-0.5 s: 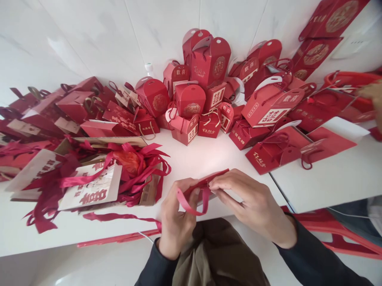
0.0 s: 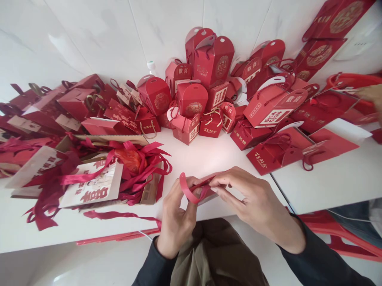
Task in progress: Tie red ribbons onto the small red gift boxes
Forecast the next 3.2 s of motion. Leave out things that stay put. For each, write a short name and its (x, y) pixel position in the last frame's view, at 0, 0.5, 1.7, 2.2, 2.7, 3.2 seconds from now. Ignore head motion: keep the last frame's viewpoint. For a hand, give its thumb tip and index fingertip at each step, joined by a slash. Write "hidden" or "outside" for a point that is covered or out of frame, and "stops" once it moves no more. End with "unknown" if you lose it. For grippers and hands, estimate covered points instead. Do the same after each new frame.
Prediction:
small flat red gift box: (205, 189) (204, 192) (205, 198) (207, 191) (208, 195) (207, 197)
red ribbon loop: (192, 191) (198, 179) (216, 199) (231, 196) (242, 207) (238, 222)
left hand: (196, 192)/(202, 183) (198, 191)/(204, 189) (219, 200)/(224, 201) (224, 206)/(224, 207) (228, 215)/(224, 214) (229, 217)/(228, 207)
right hand: (216, 186)/(211, 188) (216, 183)/(215, 183) (219, 183)/(207, 187) (229, 188)/(227, 189) (231, 204)/(232, 201) (235, 213)/(230, 212)

